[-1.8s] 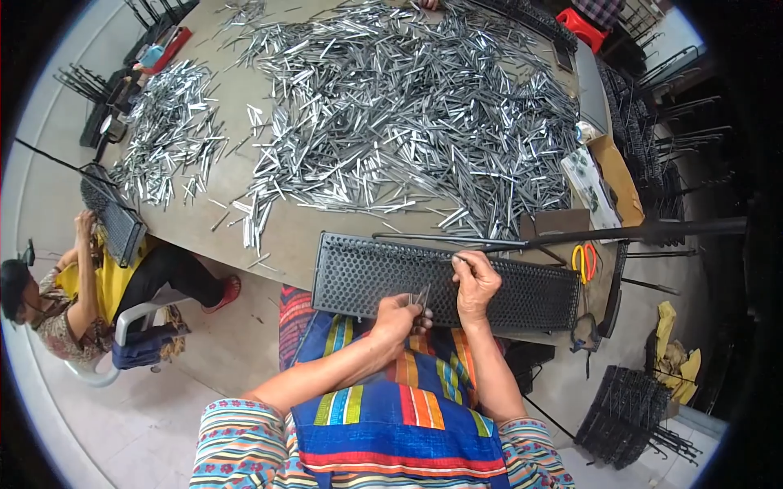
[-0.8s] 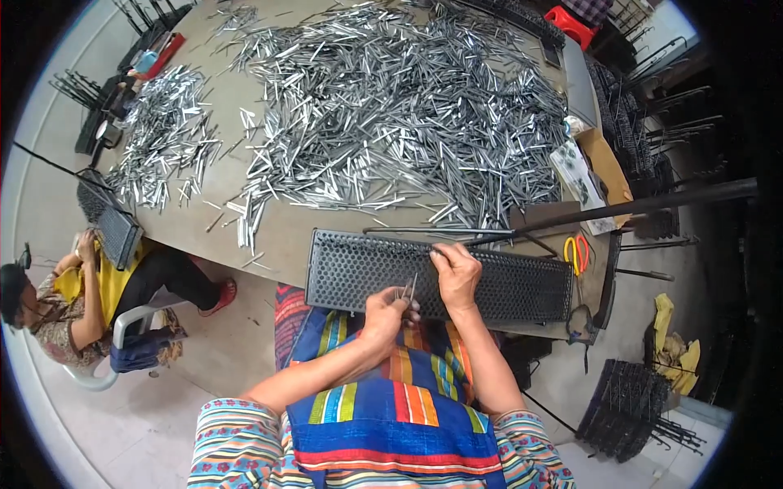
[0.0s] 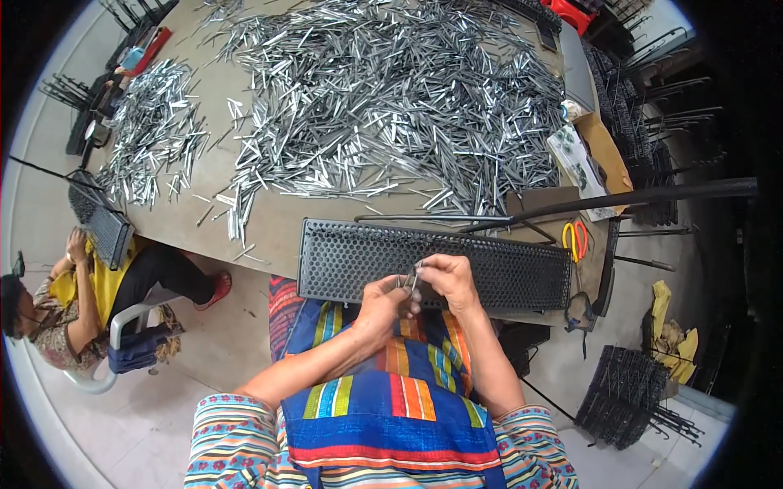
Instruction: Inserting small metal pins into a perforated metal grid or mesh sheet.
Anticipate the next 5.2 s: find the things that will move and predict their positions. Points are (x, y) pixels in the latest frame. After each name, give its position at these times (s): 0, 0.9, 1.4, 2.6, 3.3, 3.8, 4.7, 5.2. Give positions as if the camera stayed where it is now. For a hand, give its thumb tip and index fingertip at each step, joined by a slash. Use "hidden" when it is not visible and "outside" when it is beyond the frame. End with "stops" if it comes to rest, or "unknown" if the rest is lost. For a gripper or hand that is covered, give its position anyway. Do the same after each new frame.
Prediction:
small bunch of metal pins: (407, 285) (424, 284) (418, 287) (434, 278) (463, 242) (464, 239) hidden hidden
left hand: (408, 290)/(414, 286) (425, 291)/(429, 295) (418, 296)/(422, 286) (437, 285)/(445, 294) (421, 278)/(421, 267) (421, 276)/(424, 269) (418, 279)/(421, 272) (422, 298)/(427, 281)
right hand: (426, 266)/(424, 264) (434, 265)/(437, 261) (451, 244)/(452, 241) (443, 265)/(442, 265) (465, 242)/(466, 238) (467, 242)/(468, 240) (480, 261)/(482, 257) (552, 178)/(569, 172)

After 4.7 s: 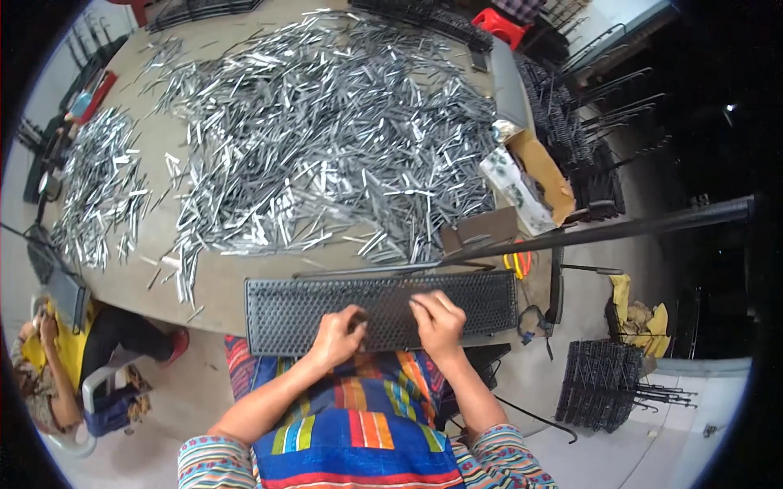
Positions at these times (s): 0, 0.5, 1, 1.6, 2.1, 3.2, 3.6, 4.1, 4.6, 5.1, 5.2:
thick bundle of metal pins: hidden hidden hidden hidden hidden hidden (349, 145) (354, 137) (356, 145) (371, 131) (365, 140)
left hand: (362, 323)/(365, 316) (368, 341)/(371, 324) (369, 348)/(371, 331) (333, 270)/(332, 247) (360, 191)/(355, 146) (364, 178)/(356, 157) (348, 154)/(344, 145) (361, 122)/(348, 117) (357, 124)/(345, 119) (396, 128)/(377, 117) (383, 132)/(372, 129)
right hand: (419, 300)/(420, 296) (488, 202)/(505, 192) (433, 181)/(452, 181) (411, 209)/(411, 206) (434, 228)/(435, 220) (432, 229)/(430, 224) (429, 220)/(427, 217) (362, 167)/(371, 144) (363, 171)/(358, 160) (398, 117)/(376, 126) (390, 124)/(377, 133)

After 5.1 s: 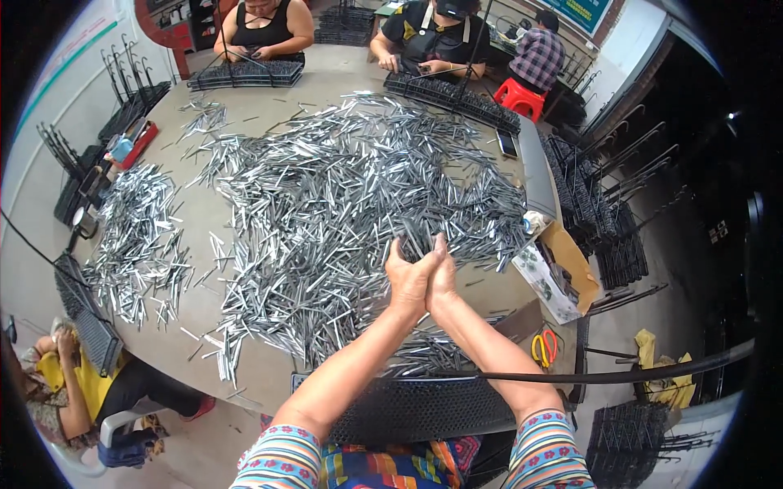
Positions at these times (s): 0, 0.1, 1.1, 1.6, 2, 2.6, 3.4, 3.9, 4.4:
black perforated metal rack: (418, 410) (418, 410) (418, 410) (409, 399) (415, 400) (414, 394) stops
thick bundle of metal pins: (416, 248) (409, 254) (262, 332) (272, 338) (283, 368) (369, 457) (361, 455) (362, 453) (341, 463)
left hand: (440, 250)/(423, 236) (427, 249)/(416, 243) (281, 337)/(273, 327) (281, 340)/(275, 331) (285, 352)/(288, 349) (382, 472)/(383, 460) (374, 464)/(375, 455) (374, 461)/(374, 453) (356, 476)/(354, 466)
right hand: (440, 233)/(420, 239) (432, 237)/(419, 245) (403, 436)/(399, 434) (380, 438)/(376, 434) (374, 438)/(369, 434) (384, 446)/(380, 444) (377, 450)/(378, 452) (389, 448)/(387, 448) (374, 412)/(373, 409)

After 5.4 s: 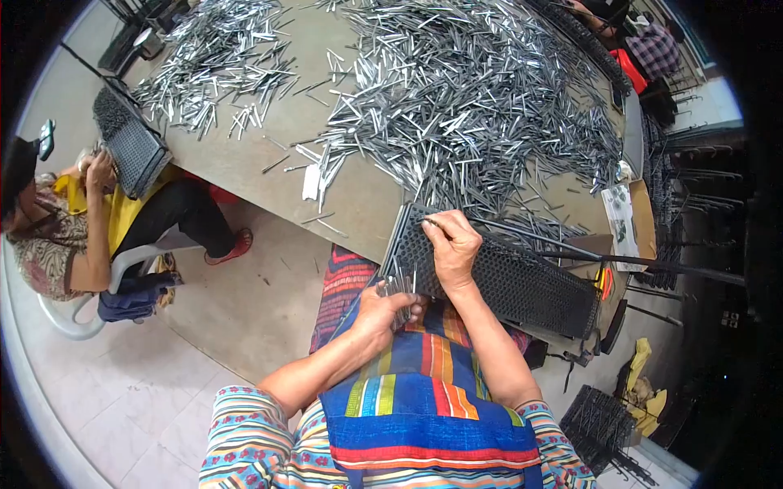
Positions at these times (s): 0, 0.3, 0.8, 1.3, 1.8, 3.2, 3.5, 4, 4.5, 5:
thick bundle of metal pins: (399, 295) (399, 294) (397, 291) (393, 283) (395, 280) (395, 277) (396, 274) stops
left hand: (417, 299)/(414, 290) (413, 297)/(410, 286) (411, 296)/(408, 286) (409, 291)/(406, 283) (409, 278)/(409, 272) (407, 287)/(407, 283) (409, 285)/(409, 278) stops
right hand: (430, 225)/(430, 220) (428, 226)/(428, 221) (424, 224)/(427, 219) (439, 235)/(442, 231) (418, 301)/(422, 288) (445, 250)/(444, 245) (437, 228)/(438, 221) (433, 229)/(432, 223) (446, 233)/(448, 229) (441, 227)/(443, 224)

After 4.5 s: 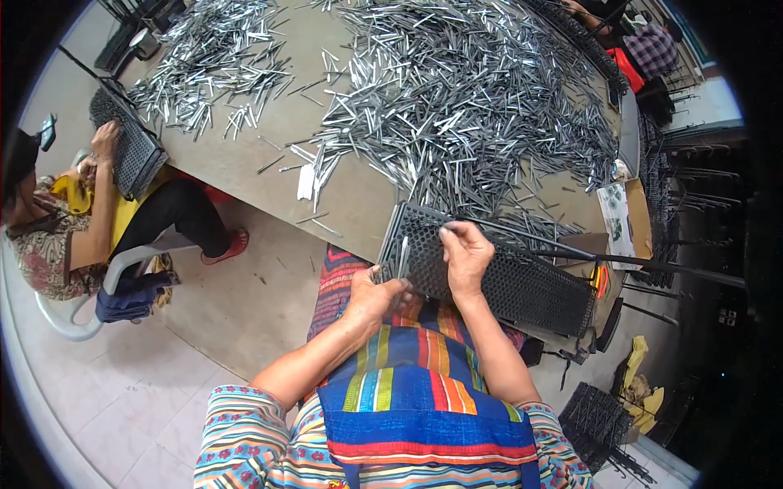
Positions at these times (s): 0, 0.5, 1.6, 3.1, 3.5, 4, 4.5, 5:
thick bundle of metal pins: (391, 273) (394, 272) (402, 283) (402, 284) (404, 283) stops
left hand: (405, 283)/(405, 277) (407, 281)/(407, 275) (415, 292)/(415, 285) stops
right hand: (441, 233)/(442, 229) (436, 227)/(437, 224) (442, 252)/(438, 254) (455, 233)/(456, 224) (450, 243)/(453, 233) (434, 266)/(434, 255) (433, 264)/(432, 254) (442, 239)/(444, 229)

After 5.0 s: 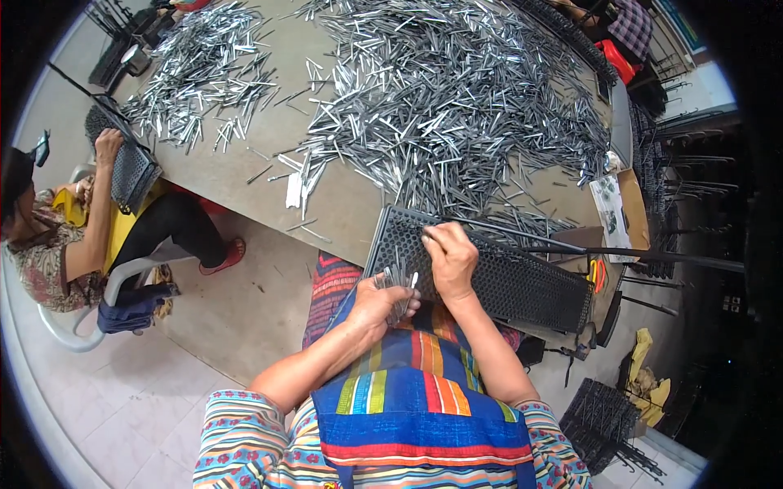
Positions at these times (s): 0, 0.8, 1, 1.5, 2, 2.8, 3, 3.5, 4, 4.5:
right hand: (429, 240)/(430, 230) (440, 255)/(440, 254) (452, 234)/(454, 232) (439, 237)/(440, 231) (434, 250)/(436, 240) (456, 239)/(458, 233) (451, 243)/(453, 237) (451, 241)/(453, 238) (443, 247)/(444, 239) (442, 242)/(444, 240)

